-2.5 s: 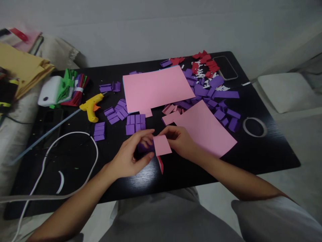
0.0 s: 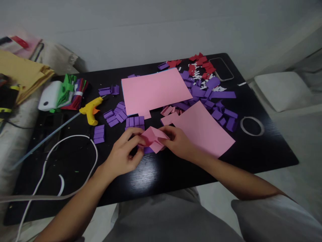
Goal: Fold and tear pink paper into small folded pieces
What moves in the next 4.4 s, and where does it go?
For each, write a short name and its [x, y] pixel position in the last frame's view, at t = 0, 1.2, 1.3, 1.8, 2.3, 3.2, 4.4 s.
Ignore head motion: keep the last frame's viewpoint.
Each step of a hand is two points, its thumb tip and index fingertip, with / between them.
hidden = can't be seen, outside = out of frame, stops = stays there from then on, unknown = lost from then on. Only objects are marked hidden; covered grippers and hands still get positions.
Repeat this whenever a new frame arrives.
small folded pink paper: [153, 139] [150, 139] [150, 137] [150, 136] [149, 136] [152, 128] [154, 131]
left hand: [140, 146]/[146, 145] [141, 139]/[140, 136] [141, 139]/[140, 138] [137, 135]/[137, 135] [140, 137]/[139, 133] [151, 141]/[151, 145] [151, 139]/[151, 143]
right hand: [158, 140]/[155, 133] [163, 138]/[160, 139] [163, 137]/[160, 140] [163, 141]/[149, 140] [154, 143]/[154, 140] [155, 141]/[155, 135] [157, 141]/[150, 140]

